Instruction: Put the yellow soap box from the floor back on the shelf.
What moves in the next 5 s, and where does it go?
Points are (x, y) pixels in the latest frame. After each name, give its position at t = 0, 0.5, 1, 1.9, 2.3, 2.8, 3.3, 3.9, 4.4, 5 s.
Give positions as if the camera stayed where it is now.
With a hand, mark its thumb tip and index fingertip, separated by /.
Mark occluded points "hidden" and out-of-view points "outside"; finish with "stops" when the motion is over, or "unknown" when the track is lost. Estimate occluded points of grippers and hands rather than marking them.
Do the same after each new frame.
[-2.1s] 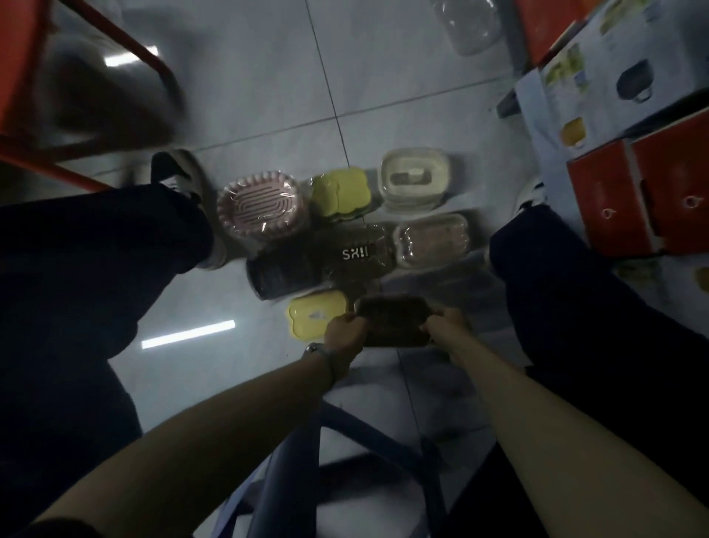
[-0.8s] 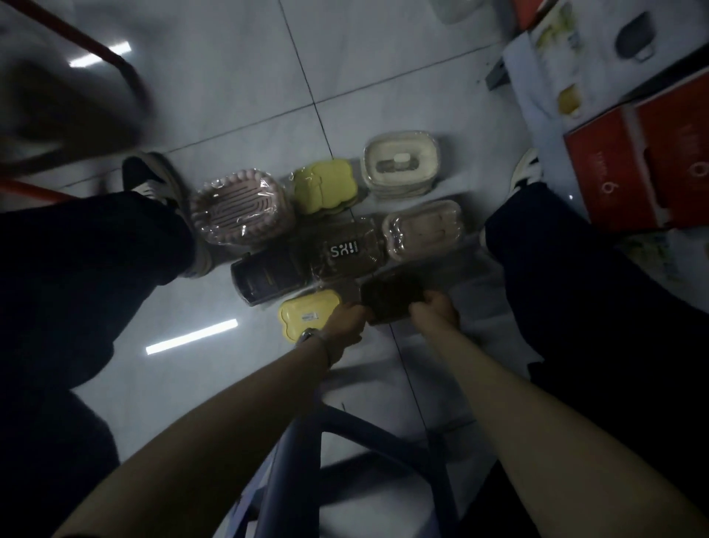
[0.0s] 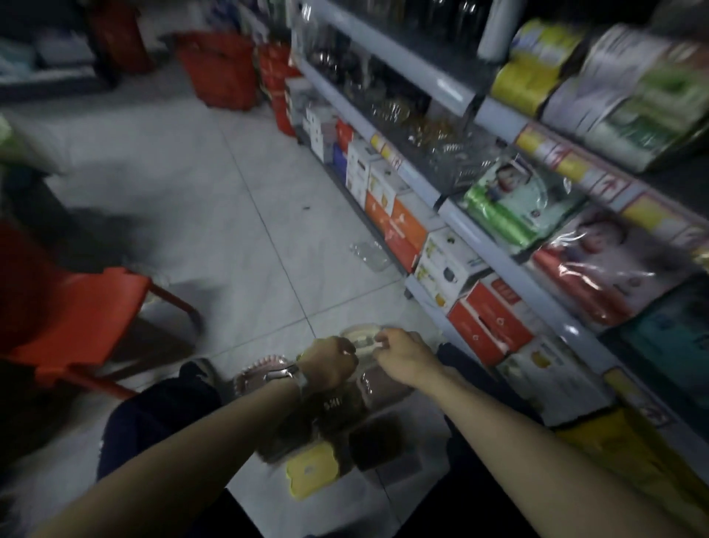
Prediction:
yellow-lidded soap box: hidden outside outside outside outside outside outside outside (582, 8) (319, 304)
left hand: (355, 356)/(356, 352) (423, 173)/(427, 166) outside outside outside outside outside outside (495, 37)/(498, 44) (281, 329)/(291, 326)
right hand: (376, 350)/(372, 336) (495, 169)/(487, 160) outside outside outside outside outside outside (624, 24)/outside (354, 303)/(355, 274)

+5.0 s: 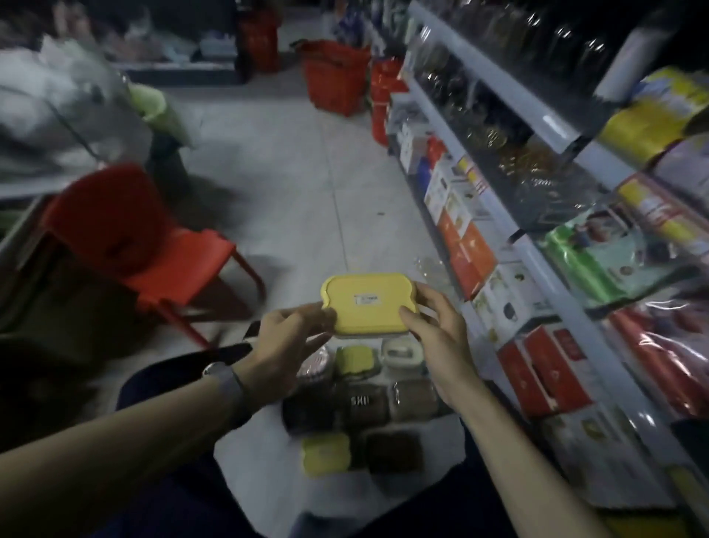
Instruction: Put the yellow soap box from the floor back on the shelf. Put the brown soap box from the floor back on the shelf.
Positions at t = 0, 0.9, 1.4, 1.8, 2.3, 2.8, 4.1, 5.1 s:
yellow-lidded soap box: (369, 304) (334, 440) (326, 445) stops
left hand: (331, 316)/(340, 316) (315, 461)/(316, 455) (301, 465)/(311, 458) (296, 466)/(305, 457) (302, 452)/(301, 452) (323, 417)/(326, 424) (630, 110)/(625, 118) outside
right hand: (401, 312)/(409, 286) (355, 446)/(358, 428) (346, 457)/(341, 437) (339, 448)/(337, 434) (343, 449)/(352, 438) (352, 415)/(356, 412) outside/(684, 152) outside

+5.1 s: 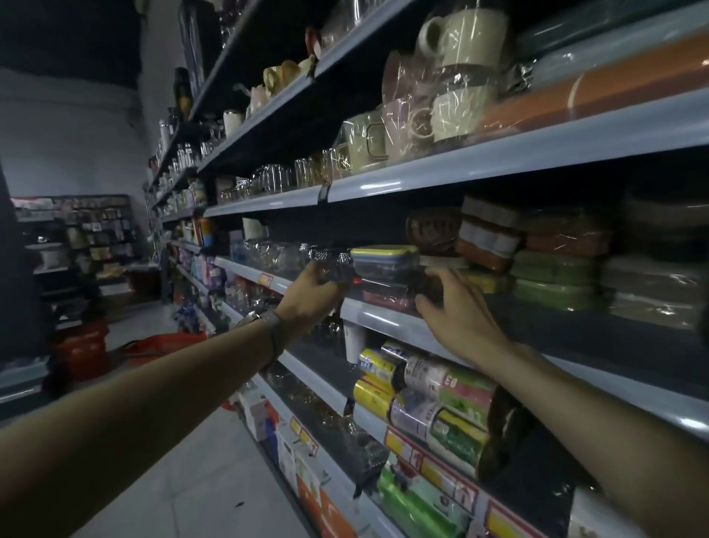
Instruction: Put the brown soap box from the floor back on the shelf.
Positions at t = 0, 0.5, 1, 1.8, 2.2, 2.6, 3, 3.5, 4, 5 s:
yellow-lidded soap box: (384, 264) (385, 265) (391, 265) (377, 261) (354, 303) (274, 417) outside outside outside outside
left hand: (352, 284)/(344, 278) (362, 271)/(350, 254) (373, 269)/(378, 266) (352, 254)/(359, 258) (328, 302)/(335, 302) (239, 426)/(231, 411) outside outside outside outside
right hand: (419, 297)/(424, 273) (397, 285)/(423, 253) (389, 284)/(414, 255) (400, 270)/(406, 263) (393, 288)/(394, 303) (321, 409)/(327, 410) outside outside outside outside

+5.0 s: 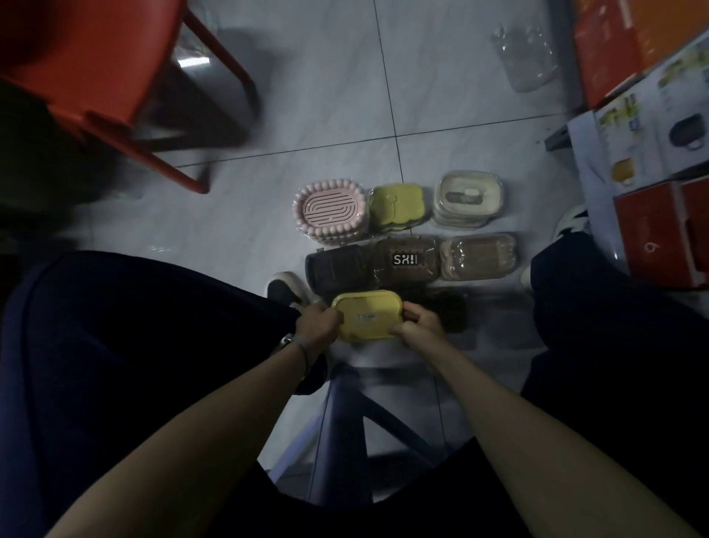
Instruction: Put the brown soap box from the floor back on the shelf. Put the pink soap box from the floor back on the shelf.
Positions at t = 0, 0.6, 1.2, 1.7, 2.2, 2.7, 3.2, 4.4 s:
left hand: (340, 319)/(338, 320) (351, 307)/(353, 313) (425, 326)/(413, 298) unknown
right hand: (392, 333)/(398, 306) (399, 316)/(399, 301) (466, 332)/(463, 293) unknown

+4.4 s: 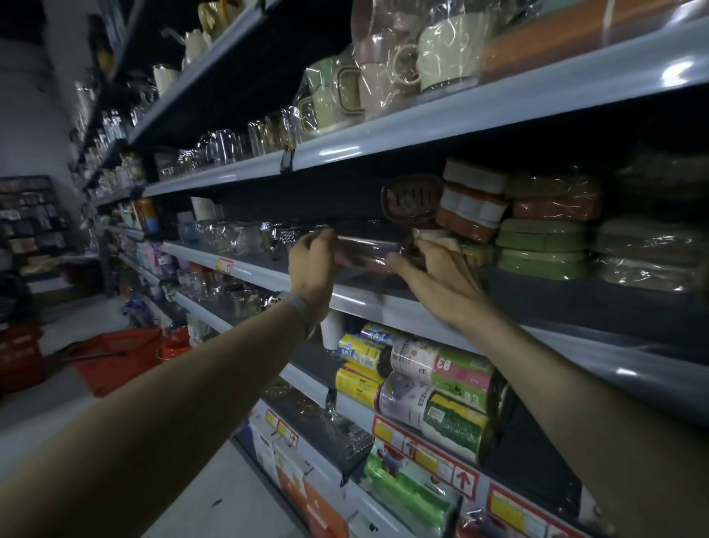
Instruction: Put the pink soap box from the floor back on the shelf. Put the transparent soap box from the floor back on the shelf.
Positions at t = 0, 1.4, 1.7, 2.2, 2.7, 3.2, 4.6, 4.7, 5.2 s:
translucent reddish-brown soap box: (369, 247) outside outside outside outside outside outside stops
left hand: (335, 236)/(345, 242) outside outside outside outside outside outside outside outside
right hand: (391, 253)/(400, 252) outside outside outside outside outside outside outside outside

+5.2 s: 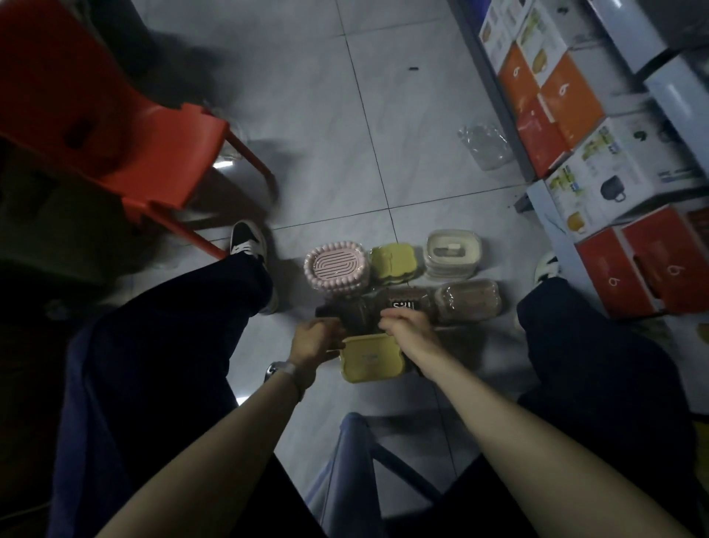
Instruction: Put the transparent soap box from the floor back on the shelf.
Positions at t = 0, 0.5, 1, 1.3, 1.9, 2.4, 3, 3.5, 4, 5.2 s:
smoky gray transparent soap box: (346, 315) (346, 315) (339, 314) (343, 316) (335, 319) (331, 319) (302, 316) (307, 279) (376, 220) hidden
left hand: (336, 328)/(344, 325) (324, 307)/(331, 309) (310, 314)/(315, 318) (318, 319)/(318, 321) (314, 325)/(318, 317) (318, 326)/(321, 319) (294, 319)/(297, 313) (293, 286)/(290, 285) (350, 217)/(347, 222) unknown
right hand: (378, 325)/(377, 316) (359, 308)/(368, 297) (345, 311)/(359, 298) (341, 309)/(363, 295) (338, 321)/(355, 311) (340, 320)/(347, 317) (313, 312)/(320, 315) (324, 275)/(327, 275) (413, 203)/(416, 231) unknown

